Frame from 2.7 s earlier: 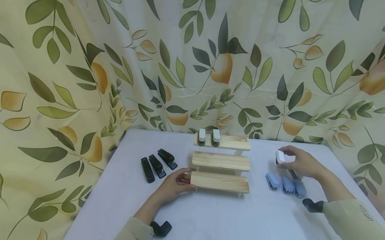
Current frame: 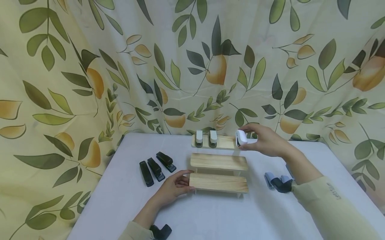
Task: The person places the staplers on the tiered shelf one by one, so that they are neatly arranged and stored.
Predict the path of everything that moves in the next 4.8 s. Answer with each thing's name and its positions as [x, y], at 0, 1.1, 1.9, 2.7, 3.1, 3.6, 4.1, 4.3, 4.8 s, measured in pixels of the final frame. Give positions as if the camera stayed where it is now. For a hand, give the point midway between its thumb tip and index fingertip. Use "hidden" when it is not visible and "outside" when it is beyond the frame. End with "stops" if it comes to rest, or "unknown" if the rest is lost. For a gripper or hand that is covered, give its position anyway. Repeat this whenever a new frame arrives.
white mini stapler: [241, 138] [230, 138] [227, 138] stops
right hand: [246, 139] [234, 139] [231, 139] [231, 139] [231, 138] [233, 138] [239, 139] [243, 139] [251, 141]

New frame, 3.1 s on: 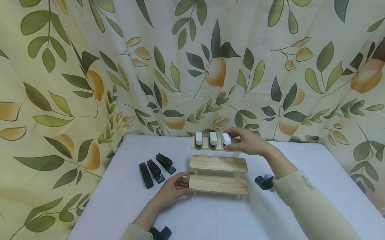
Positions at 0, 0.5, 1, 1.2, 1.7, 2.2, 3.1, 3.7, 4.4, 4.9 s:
right hand: [230, 140] [232, 139] [239, 140] [242, 141] [251, 142] [257, 146] [263, 159] [268, 167] [270, 174] [272, 177]

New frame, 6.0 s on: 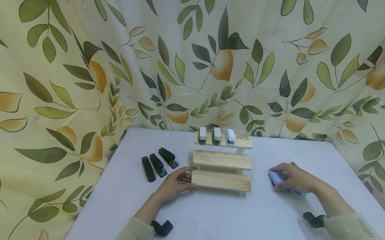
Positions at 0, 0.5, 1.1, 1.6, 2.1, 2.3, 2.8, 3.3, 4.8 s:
light blue mini stapler: [275, 179] [275, 178] [275, 177] [275, 173] [271, 167] [270, 163] [267, 156] [265, 150] [253, 139]
right hand: [277, 177] [278, 178] [278, 176] [277, 171] [273, 166] [271, 162] [269, 156] [267, 150] [256, 139]

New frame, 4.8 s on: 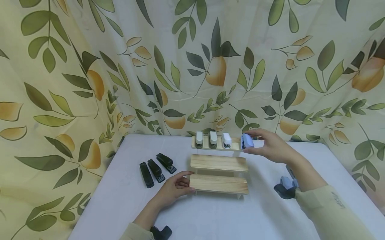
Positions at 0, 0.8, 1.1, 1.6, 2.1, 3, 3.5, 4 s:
light blue mini stapler: [247, 141] [242, 140] [241, 140] [239, 140] stops
right hand: [250, 142] [246, 139] [244, 140] [242, 139] [241, 138] [241, 138] [242, 139] [247, 140]

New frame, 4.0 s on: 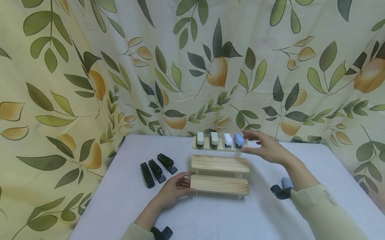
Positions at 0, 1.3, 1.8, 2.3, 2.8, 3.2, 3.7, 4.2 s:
right hand: [248, 140] [267, 146] [275, 150] [283, 156] [292, 161] [296, 164] [300, 168] [301, 169]

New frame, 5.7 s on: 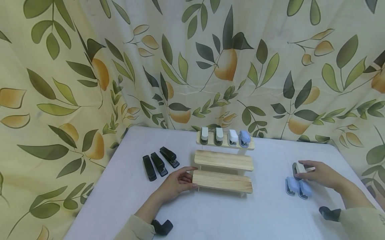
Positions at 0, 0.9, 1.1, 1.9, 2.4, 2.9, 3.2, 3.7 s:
off-white and grey mini stapler: [299, 170] [299, 169] [299, 169] [299, 166] [295, 164] [290, 163] [286, 162] [281, 161]
right hand: [303, 168] [304, 168] [304, 168] [303, 165] [300, 163] [294, 162] [290, 162] [284, 160]

